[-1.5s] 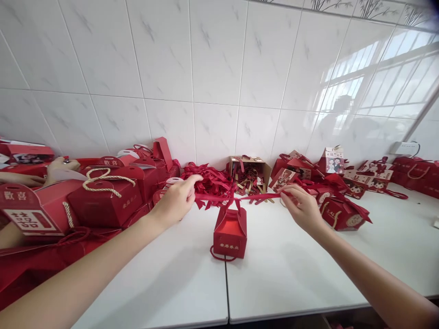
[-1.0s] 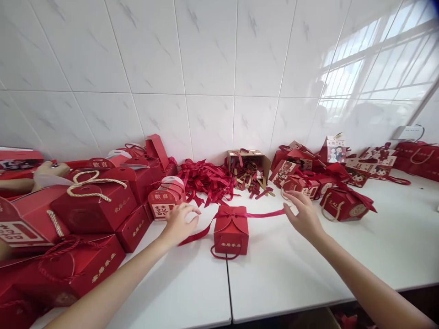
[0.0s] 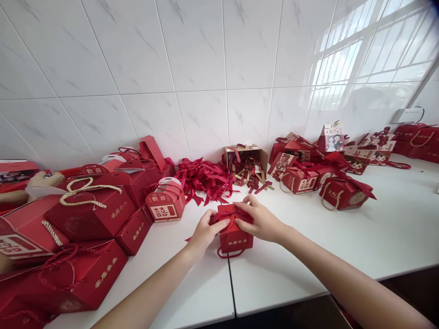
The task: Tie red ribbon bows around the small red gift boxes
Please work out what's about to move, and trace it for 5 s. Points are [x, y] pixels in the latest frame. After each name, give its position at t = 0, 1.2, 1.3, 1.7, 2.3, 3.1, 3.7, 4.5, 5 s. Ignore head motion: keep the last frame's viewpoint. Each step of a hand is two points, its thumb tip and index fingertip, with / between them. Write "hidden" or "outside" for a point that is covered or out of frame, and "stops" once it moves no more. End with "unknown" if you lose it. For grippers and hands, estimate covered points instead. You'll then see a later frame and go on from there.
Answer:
small red gift box with round gold emblem: [235, 231] [236, 229] [236, 229] [236, 230] [236, 230] [236, 237] [234, 242] stops
red satin ribbon: [232, 216] [235, 216] [235, 217] [236, 216] [235, 217] [234, 211] [234, 218] [233, 226] [235, 225]
left hand: [230, 219]/[222, 219] [231, 219]/[226, 223] [231, 218]/[225, 223] [224, 214]/[217, 226] [218, 214]/[211, 226] [231, 215]/[236, 219] [231, 227]/[237, 227] [230, 229]/[223, 233] [227, 226]/[212, 229]
right hand: [237, 221]/[231, 208] [243, 215]/[254, 218] [243, 216]/[255, 221] [246, 212]/[257, 223] [254, 214]/[260, 218] [231, 216]/[237, 221] [238, 226]/[245, 223] [243, 231]/[247, 228] [249, 226]/[253, 225]

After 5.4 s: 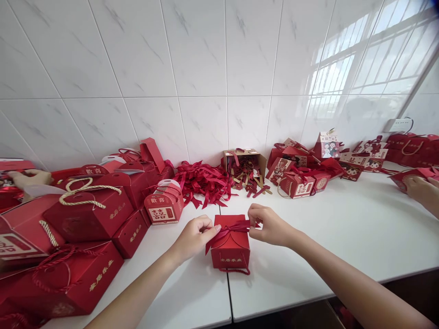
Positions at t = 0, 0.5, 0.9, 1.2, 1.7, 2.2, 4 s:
small red gift box with round gold emblem: [230, 245] [229, 251] [228, 253] [226, 252] [249, 213] [281, 189] [304, 181]
red satin ribbon: [229, 229] [228, 231] [227, 235] [227, 234] [250, 197] [285, 178] [309, 171]
left hand: [221, 226]/[205, 236] [225, 219]/[210, 230] [223, 220]/[207, 230] [223, 218]/[212, 223] [209, 212]/[212, 212] [216, 223]/[215, 218] unknown
right hand: [253, 230]/[257, 229] [254, 236]/[257, 237] [257, 244]/[260, 246] [245, 247]/[245, 232] [253, 216]/[247, 203] [286, 187]/[286, 181] [253, 198]/[261, 180]

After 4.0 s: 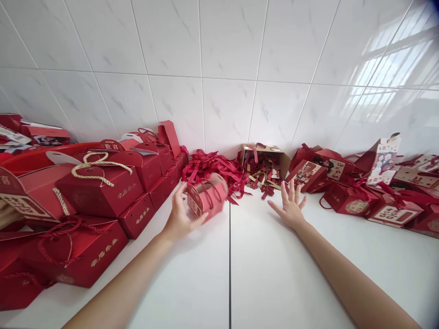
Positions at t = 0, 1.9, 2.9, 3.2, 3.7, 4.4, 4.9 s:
small red gift box with double-happiness label: hidden [230, 200] [242, 203] [242, 203] [242, 203] [227, 206] [227, 211]
red satin ribbon: hidden [334, 184] [270, 184] [270, 189] [264, 221] [281, 210] [277, 218]
right hand: [269, 200]/[281, 182] [323, 146]/[315, 150] [272, 186]/[265, 179] [280, 189]/[272, 184] [247, 210]/[231, 195] [255, 186]/[265, 196] [250, 191]/[252, 201]

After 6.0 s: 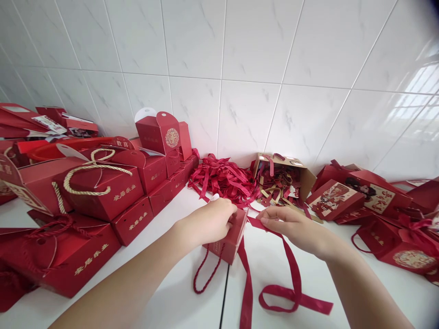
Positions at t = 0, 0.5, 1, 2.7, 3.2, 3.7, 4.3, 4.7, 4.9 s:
small red gift box with double-happiness label: [228, 238] [227, 237] [226, 238] [239, 254] [238, 248] [243, 255] stops
red satin ribbon: [294, 267] [293, 268] [285, 268] [271, 266] [266, 264] [262, 243] [259, 242] [268, 256] [268, 256]
left hand: [227, 226]/[237, 228] [230, 225]/[240, 224] [242, 211]/[238, 222] [239, 237]/[246, 241] [234, 211]/[232, 202] [234, 223]/[235, 217] [231, 221]/[230, 224] [227, 178]/[221, 185] [230, 192]/[222, 199]
right hand: [260, 219]/[262, 231] [255, 217]/[262, 229] [246, 214]/[251, 226] [258, 246]/[262, 248] [248, 215]/[254, 221] [246, 226]/[251, 231] [243, 226]/[250, 232] [242, 211]/[247, 222] [241, 212]/[246, 224]

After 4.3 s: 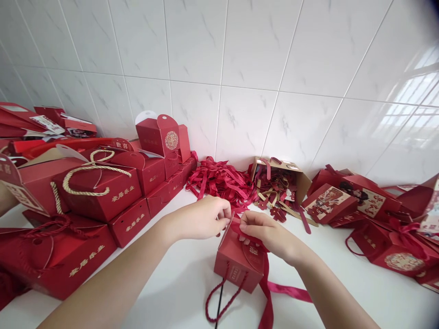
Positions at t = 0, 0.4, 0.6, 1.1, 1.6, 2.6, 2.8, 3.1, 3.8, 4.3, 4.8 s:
red satin ribbon: [255, 243] [264, 257] [264, 257] [234, 218] [235, 232] [235, 218] [232, 215] [229, 221] [266, 253] [260, 247] [262, 243]
left hand: [228, 222]/[228, 226] [225, 181]/[219, 187] [227, 194]/[220, 201] [229, 193]/[221, 206] [206, 161]/[199, 171] [227, 231]/[203, 232] [227, 214]/[206, 213] [228, 201]/[212, 207] [225, 268]/[228, 264] [226, 277]/[235, 269] [224, 284]/[244, 249]
right hand: [240, 228]/[247, 234] [239, 212]/[244, 224] [238, 214]/[243, 226] [240, 211]/[244, 219] [240, 212]/[245, 222] [236, 230]/[239, 237] [238, 234]/[238, 237] [239, 236]/[240, 237] [243, 235]/[258, 238] [274, 272]/[266, 245] [285, 251]/[278, 245]

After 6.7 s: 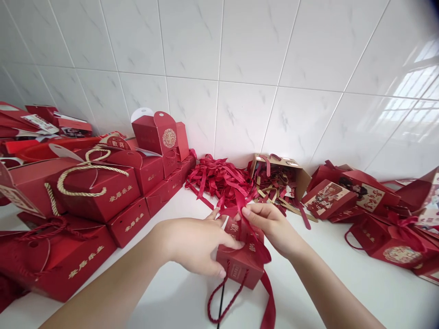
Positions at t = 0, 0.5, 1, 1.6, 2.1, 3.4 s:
small red gift box with double-happiness label: [241, 254] [242, 254] [266, 281] [291, 290] [288, 276] [281, 272]
red satin ribbon: [246, 219] [265, 214] [290, 214] [278, 186] [335, 224] [253, 195]
left hand: [225, 278]/[242, 259] [226, 277]/[245, 250] outside/[272, 274] [287, 148]/[284, 154] [256, 158]/[246, 176] [255, 143]/[257, 146]
right hand: [241, 209]/[239, 227] [289, 187]/[276, 187] [313, 180]/[301, 176] [330, 180]/[315, 174] [377, 166]/[358, 166] [362, 165]/[349, 164]

